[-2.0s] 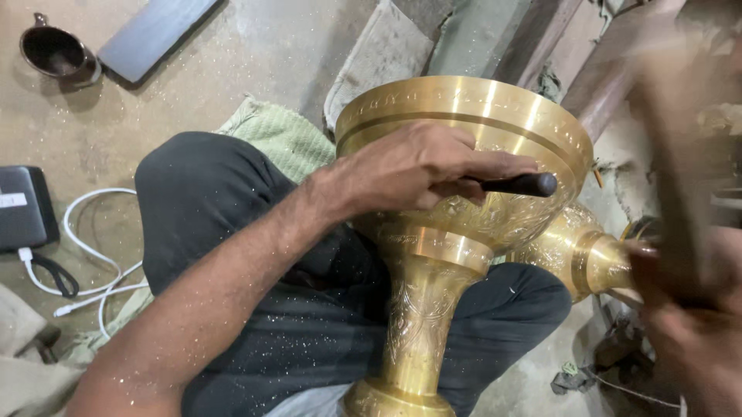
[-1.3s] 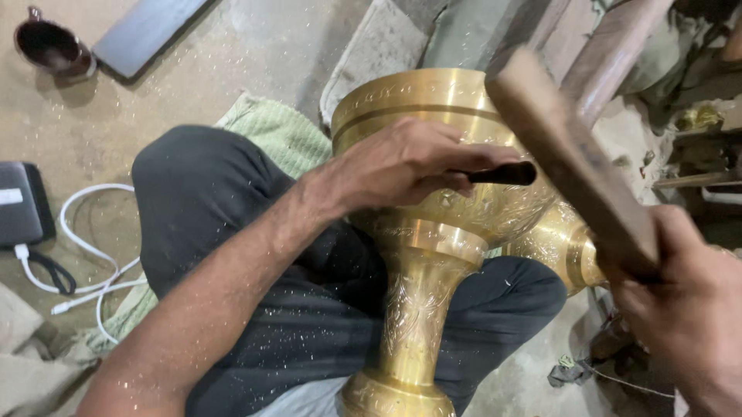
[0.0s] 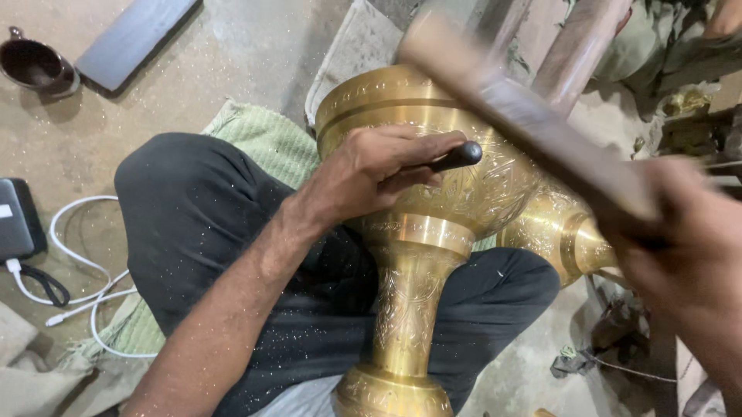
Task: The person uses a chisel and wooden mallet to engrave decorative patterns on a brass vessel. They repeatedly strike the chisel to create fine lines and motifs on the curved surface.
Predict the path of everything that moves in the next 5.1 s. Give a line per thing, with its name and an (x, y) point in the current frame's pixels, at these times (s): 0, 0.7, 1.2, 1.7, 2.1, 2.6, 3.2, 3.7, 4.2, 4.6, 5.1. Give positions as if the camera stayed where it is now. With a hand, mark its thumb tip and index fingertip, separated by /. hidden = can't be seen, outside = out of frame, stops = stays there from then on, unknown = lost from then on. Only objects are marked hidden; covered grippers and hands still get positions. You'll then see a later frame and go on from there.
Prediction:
dark metal chisel: (446, 160) (441, 159) (433, 160) (426, 162) (419, 162) (351, 78) (514, 177) (505, 196) (502, 198) stops
flat wooden mallet stick: (536, 133) (505, 143) (558, 144) (572, 134) (492, 111) (591, 163) (576, 263) (542, 255) (588, 246) (545, 239) (567, 236)
left hand: (442, 181)/(470, 139) (434, 181)/(453, 137) (433, 181)/(445, 138) (430, 182)/(435, 138) (422, 183)/(415, 140) (379, 96)/(355, 39) (504, 182)/(535, 169) (492, 191)/(520, 187) (488, 190)/(517, 188) stops
right hand: (601, 217)/(621, 195) (596, 230)/(615, 202) (603, 225)/(604, 195) (629, 206)/(619, 188) (584, 203)/(595, 182) (602, 238)/(632, 210) (526, 312)/(526, 294) (494, 305)/(506, 294) (502, 281)/(508, 276) (501, 277)/(512, 273) (507, 274)/(518, 271)

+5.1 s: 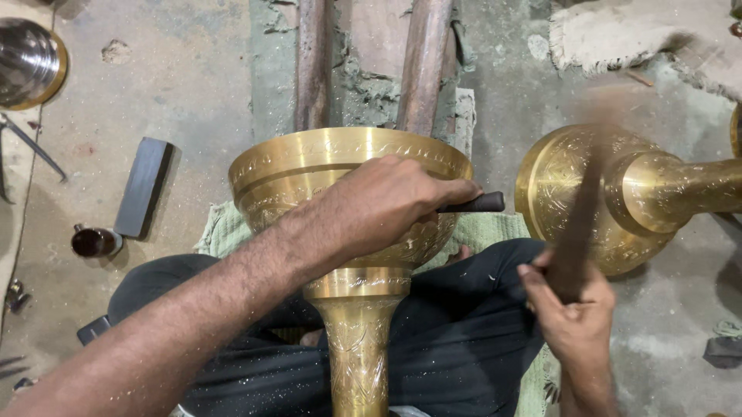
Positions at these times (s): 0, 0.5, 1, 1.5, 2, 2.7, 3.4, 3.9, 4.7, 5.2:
dark metal chisel: (459, 205) (460, 205) (459, 205) (458, 206) (459, 209) (457, 211) (454, 211) (444, 206) (456, 209) (454, 211)
flat wooden mallet stick: (586, 203) (637, 206) (658, 221) (657, 236) (656, 249) (647, 218) (549, 215) (667, 262) (663, 273) (607, 213)
left hand: (439, 202)/(470, 187) (442, 197)/(469, 187) (443, 209)/(474, 190) (441, 201)/(473, 188) (435, 205)/(471, 193) (432, 205)/(467, 193) (436, 214)/(469, 195) (426, 218)/(462, 188) (435, 206)/(470, 193) (435, 208)/(473, 190)
right hand: (525, 270)/(537, 263) (526, 269)/(539, 263) (523, 271)/(540, 265) (522, 276)/(537, 268) (522, 280)/(536, 273) (527, 277)/(544, 274) (514, 280)/(529, 276) (572, 281)/(585, 274) (569, 292)/(588, 288) (537, 286)/(549, 282)

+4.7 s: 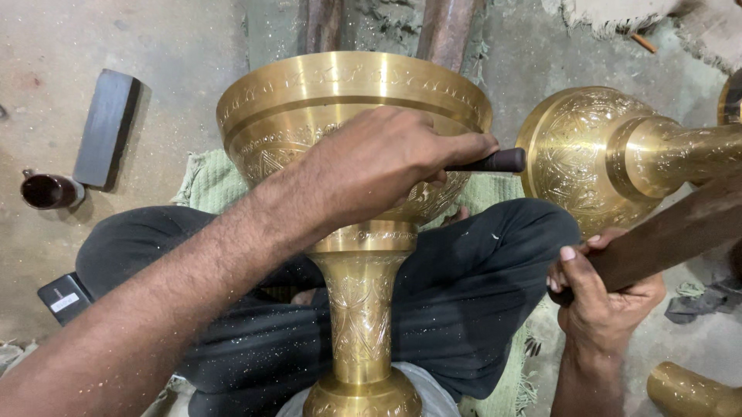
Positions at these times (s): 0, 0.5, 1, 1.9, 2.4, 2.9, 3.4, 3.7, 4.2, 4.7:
dark metal chisel: (471, 163) (469, 165) (476, 168) (471, 167) (466, 171) (463, 173) (460, 176) (461, 174) (458, 173) (452, 175)
flat wooden mallet stick: (667, 234) (618, 173) (656, 213) (550, 158) (558, 155) (553, 155) (571, 166) (626, 167) (619, 163) (625, 156)
left hand: (448, 159)/(487, 146) (448, 161)/(492, 142) (453, 159)/(497, 148) (443, 160)/(483, 145) (438, 161)/(480, 150) (439, 163)/(483, 150) (433, 165)/(475, 152) (438, 169)/(472, 153) (434, 168)/(467, 153) (431, 168)/(462, 157)
right hand: (570, 253)/(590, 249) (538, 247)/(551, 243) (557, 248)/(570, 252) (520, 241)/(532, 239) (520, 241)/(532, 243) (518, 236)/(530, 231) (518, 237)/(531, 242) (533, 241)/(548, 239) (532, 243)/(547, 241) (539, 242)/(553, 240)

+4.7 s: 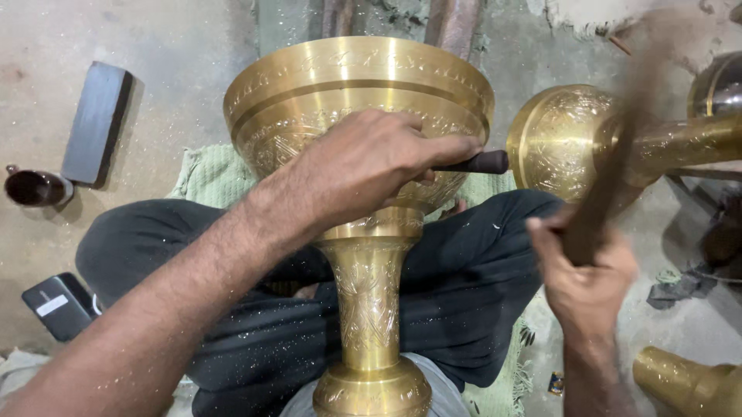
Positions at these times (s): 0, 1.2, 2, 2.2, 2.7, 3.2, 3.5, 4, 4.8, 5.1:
dark metal chisel: (456, 164) (441, 154) (416, 152) (407, 158) (427, 148) (434, 146) (429, 147) (266, 111) (301, 132) (312, 136)
flat wooden mallet stick: (617, 145) (524, 140) (500, 140) (699, 235) (680, 190) (657, 178) (523, 150) (685, 163) (584, 66) (460, 10)
left hand: (435, 158)/(466, 147) (424, 164)/(452, 139) (408, 170)/(425, 136) (405, 171)/(419, 136) (409, 157)/(437, 126) (414, 161)/(442, 128) (411, 163)/(432, 126) (302, 133)/(280, 100) (325, 132)/(297, 108) (337, 142)/(312, 114)
right hand: (538, 229)/(551, 227) (527, 229)/(543, 233) (544, 228)/(566, 212) (596, 219)/(620, 219) (592, 236)/(613, 241) (561, 239)/(577, 238) (560, 230)/(567, 228) (595, 222)/(617, 230) (603, 186)/(633, 127) (556, 114)/(556, 22)

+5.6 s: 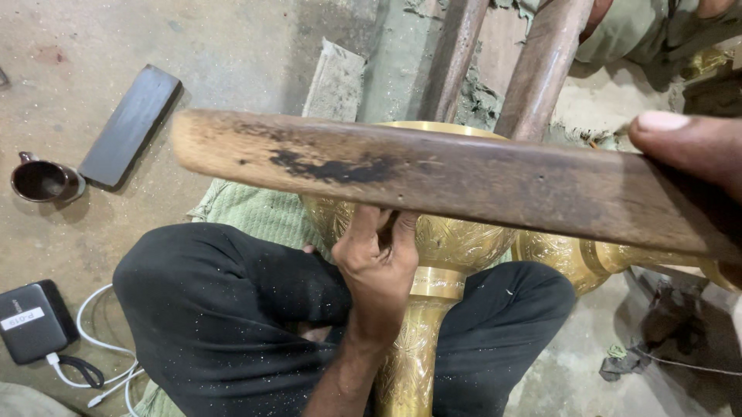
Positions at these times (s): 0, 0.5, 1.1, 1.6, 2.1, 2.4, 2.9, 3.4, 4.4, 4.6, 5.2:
dark metal chisel: (388, 215) (390, 200) (395, 199) (393, 198) (396, 204) (398, 198) (402, 202) (396, 210) (398, 228) (394, 233) (394, 237)
flat wooden mallet stick: (464, 176) (456, 169) (417, 163) (396, 87) (396, 148) (434, 159) (447, 169) (420, 176) (422, 192) (346, 165) (417, 200)
left hand: (413, 210)/(401, 191) (412, 203)/(397, 188) (416, 200)/(401, 188) (420, 206)/(409, 190) (419, 208)/(407, 182) (418, 205)/(406, 187) (421, 205)/(402, 184) (418, 205)/(401, 189) (414, 214)/(401, 205) (418, 213)/(407, 205) (415, 216)/(409, 208)
right hand: (611, 186)/(606, 113) (553, 185)/(516, 111) (562, 175)/(523, 128) (610, 195)/(617, 118) (602, 188)/(589, 145) (582, 176)/(589, 131) (580, 182)/(594, 164) (578, 194)/(593, 173) (590, 213)/(599, 195) (571, 202)/(571, 167) (567, 203)/(573, 164)

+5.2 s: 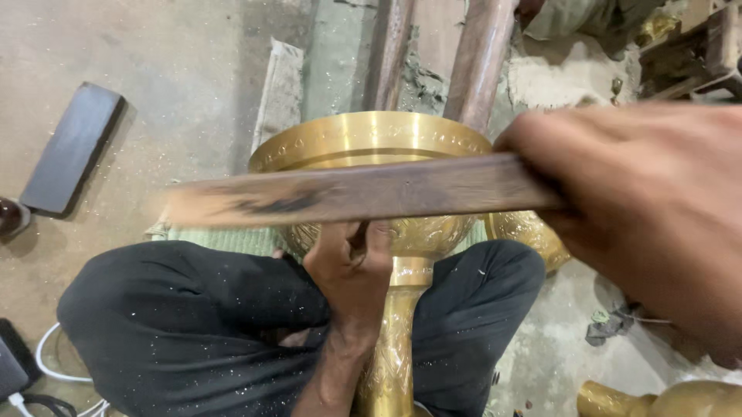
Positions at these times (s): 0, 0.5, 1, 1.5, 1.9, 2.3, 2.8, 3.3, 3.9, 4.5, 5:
dark metal chisel: (358, 232) (361, 225) (367, 224) (363, 227) (365, 238) (368, 234) (365, 242) (366, 239) (371, 231) (378, 221) (386, 205)
flat wooden mallet stick: (365, 191) (373, 181) (381, 183) (387, 189) (330, 188) (365, 190) (360, 205) (381, 200) (344, 197) (413, 196) (396, 171)
left hand: (376, 208)/(370, 201) (379, 205)/(365, 191) (389, 204)/(371, 183) (385, 208)/(370, 194) (384, 216)/(379, 209) (387, 219)/(380, 215) (383, 230)/(380, 240) (382, 233)/(377, 238) (387, 220)/(387, 222) (400, 214)/(384, 185) (406, 218)/(400, 199)
right hand: (510, 178)/(511, 139) (533, 181)/(527, 143) (546, 183)/(542, 152) (563, 202)/(557, 171) (562, 210)/(560, 185) (555, 207)/(556, 165) (572, 223)/(572, 186) (554, 218)/(551, 178) (582, 249)/(591, 218) (556, 210)/(572, 184) (562, 217)/(575, 192)

